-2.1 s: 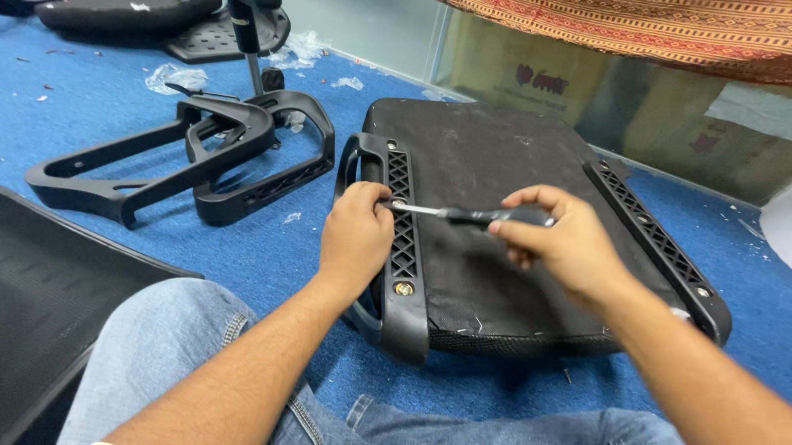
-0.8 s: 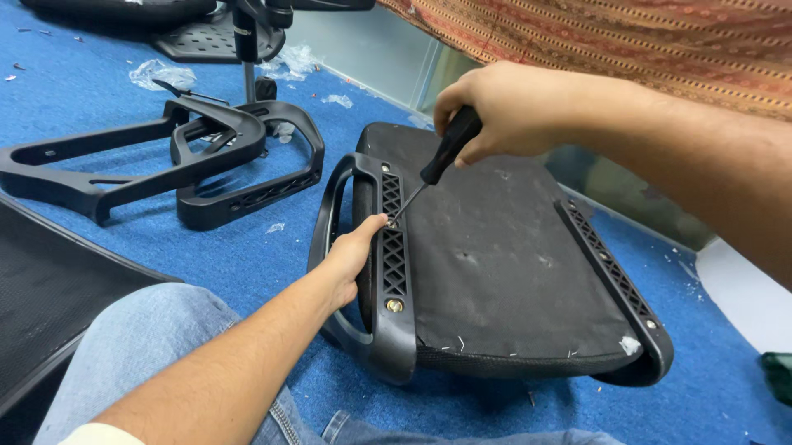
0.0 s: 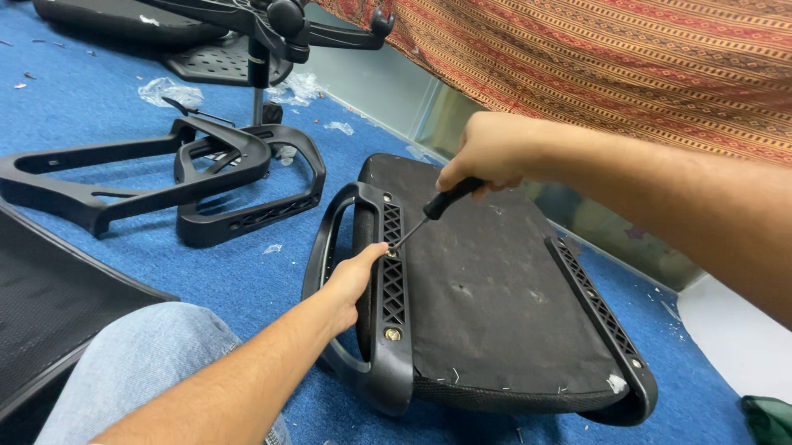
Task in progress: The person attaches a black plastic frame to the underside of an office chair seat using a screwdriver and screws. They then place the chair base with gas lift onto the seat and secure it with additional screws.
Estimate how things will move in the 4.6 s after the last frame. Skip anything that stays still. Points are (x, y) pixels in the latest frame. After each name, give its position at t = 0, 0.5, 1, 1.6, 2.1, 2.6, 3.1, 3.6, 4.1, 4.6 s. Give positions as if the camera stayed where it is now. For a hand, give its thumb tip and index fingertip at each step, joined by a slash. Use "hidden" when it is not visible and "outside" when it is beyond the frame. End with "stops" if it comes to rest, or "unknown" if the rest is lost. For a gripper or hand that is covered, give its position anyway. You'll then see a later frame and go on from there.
right hand: (445, 190)/(478, 194) (455, 187)/(470, 170) (463, 191)/(491, 193) (461, 195)/(465, 179) (451, 194)/(465, 190) (466, 203)/(455, 183) (445, 200)/(474, 187) (451, 194)/(450, 171) (481, 199)/(475, 177) (466, 200)/(480, 189)

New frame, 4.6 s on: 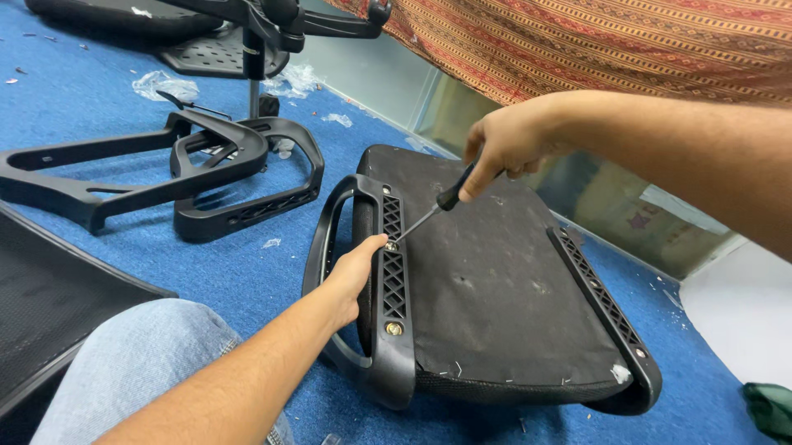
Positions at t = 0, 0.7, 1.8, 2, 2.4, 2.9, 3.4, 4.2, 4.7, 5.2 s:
black-handled screwdriver: (453, 194) (445, 187) (595, 358) (622, 419) outside outside outside outside stops
black chair seat with armrests: (484, 276) (484, 276) (475, 273) (478, 272) (492, 278) (545, 311) stops
left hand: (384, 236)/(397, 254) (385, 235)/(399, 253) (384, 228)/(385, 241) (389, 220)/(395, 236) (397, 236)/(395, 249) (533, 348)/(545, 334) outside outside outside outside
right hand: (467, 193)/(482, 181) (457, 177)/(464, 166) (619, 376)/(596, 363) outside/(617, 416) outside (549, 440)/outside outside outside outside outside

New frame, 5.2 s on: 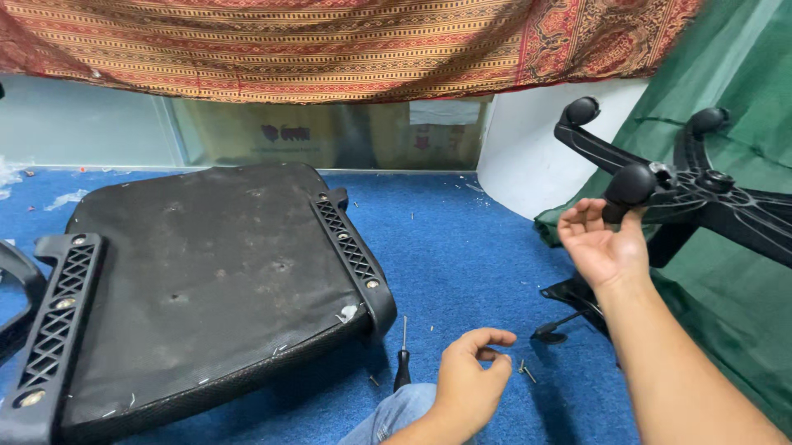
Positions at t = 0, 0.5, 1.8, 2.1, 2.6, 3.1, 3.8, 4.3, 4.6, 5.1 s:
wheeled chair base with gas lift: (678, 232) (638, 251) (591, 272) (600, 270) (580, 276) (592, 244) (557, 38) (336, 9) (212, 32) (179, 63)
left hand: (505, 358)/(512, 341) (502, 353)/(507, 335) (499, 234)/(469, 222) (487, 223)/(471, 214) (438, 248)/(428, 232) (423, 206)/(413, 186) outside (255, 281)/(214, 189) (214, 331)/(189, 274) (176, 336)/(135, 296)
right hand: (650, 203)/(604, 207) (572, 212)/(528, 220) (569, 281)/(578, 274) (571, 292)/(577, 272) (553, 307)/(556, 296) (559, 282)/(567, 279) (507, 145)/(522, 154) (334, 116)/(357, 122) (243, 124)/(256, 133) (184, 142)/(198, 147)

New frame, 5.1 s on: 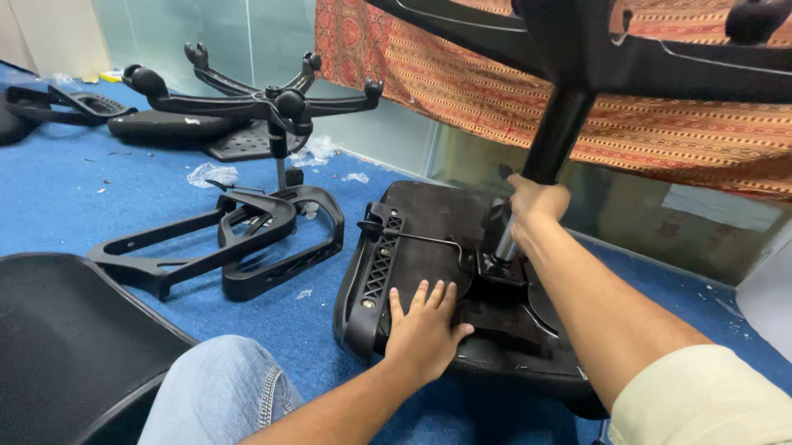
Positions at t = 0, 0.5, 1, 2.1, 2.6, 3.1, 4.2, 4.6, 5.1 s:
wheeled chair base with gas lift: (561, 124) (547, 125) (545, 121) (544, 130) (543, 143) (536, 158) (534, 169) stops
left hand: (472, 327)/(449, 282) (468, 313)/(441, 300) (468, 309)/(443, 294) (454, 305)/(441, 305) (450, 296)/(443, 300) (448, 292)/(448, 294) (460, 288)/(450, 292) stops
right hand: (512, 177)/(522, 184) (497, 172)/(505, 178) (498, 186)/(512, 177) (536, 323)/(546, 303) (538, 321)/(549, 307) (537, 319)/(549, 306) (539, 307)/(551, 299) stops

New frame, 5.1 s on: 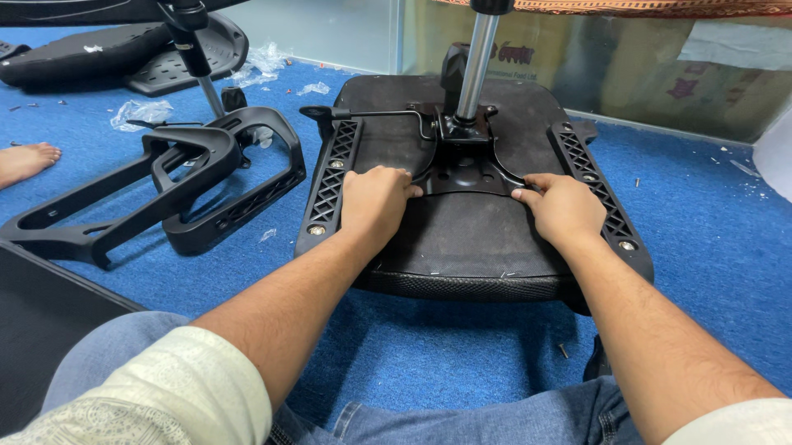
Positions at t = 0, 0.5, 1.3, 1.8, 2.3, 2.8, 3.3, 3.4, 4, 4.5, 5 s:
wheeled chair base with gas lift: (489, 15) (486, 25) (480, 27) (480, 34) (482, 37) (481, 34) outside outside outside (485, 17) (473, 87)
left hand: (418, 187)/(406, 196) (408, 193)/(408, 185) (401, 192)/(404, 180) (397, 188)/(403, 188) (401, 190)/(404, 191) (408, 188)/(401, 191) (407, 183)/(403, 187) (406, 183)/(403, 187) (403, 184)/(402, 189) (400, 193)/(402, 193) (584, 320)/(600, 309)
right hand: (513, 192)/(526, 182) (524, 200)/(528, 180) (518, 197)/(519, 182) (521, 193)/(525, 180) (526, 200)/(525, 184) (523, 199)/(523, 181) (526, 196)/(526, 178) (524, 198)/(525, 179) (523, 196)/(525, 179) (550, 214)/(550, 195) (689, 369)/(687, 357)

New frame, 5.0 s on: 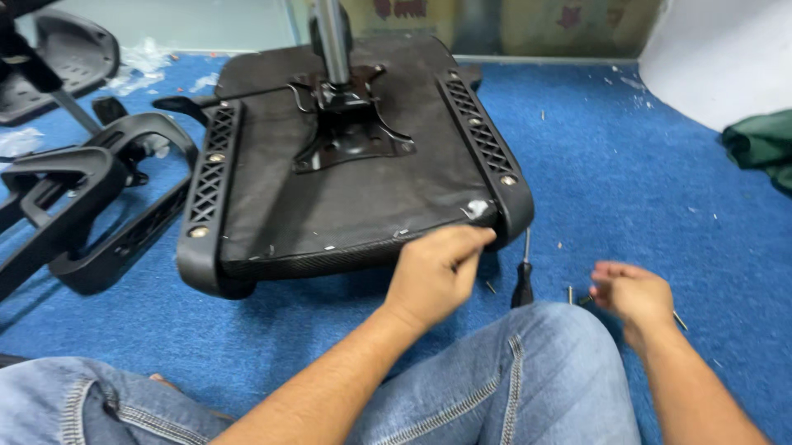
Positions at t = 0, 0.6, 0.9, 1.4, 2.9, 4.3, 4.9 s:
wheeled chair base with gas lift: (328, 19) (328, 19) (328, 19) (328, 19) (328, 19) (344, 40) (341, 35)
metal screw: hidden (598, 292) (586, 261) (565, 267) (493, 208) (426, 137) (421, 137)
left hand: (479, 246)/(490, 233) (500, 298)/(502, 280) (547, 278)/(548, 266) (567, 269)/(563, 269) (446, 217)/(445, 218) (309, 159)/(302, 149) (310, 158)/(301, 151)
right hand: (600, 272)/(599, 263) (596, 289)/(599, 284) (602, 265)/(591, 254) (573, 265)/(566, 258) (506, 204)/(496, 205) (430, 125)/(428, 128) (424, 131)/(422, 134)

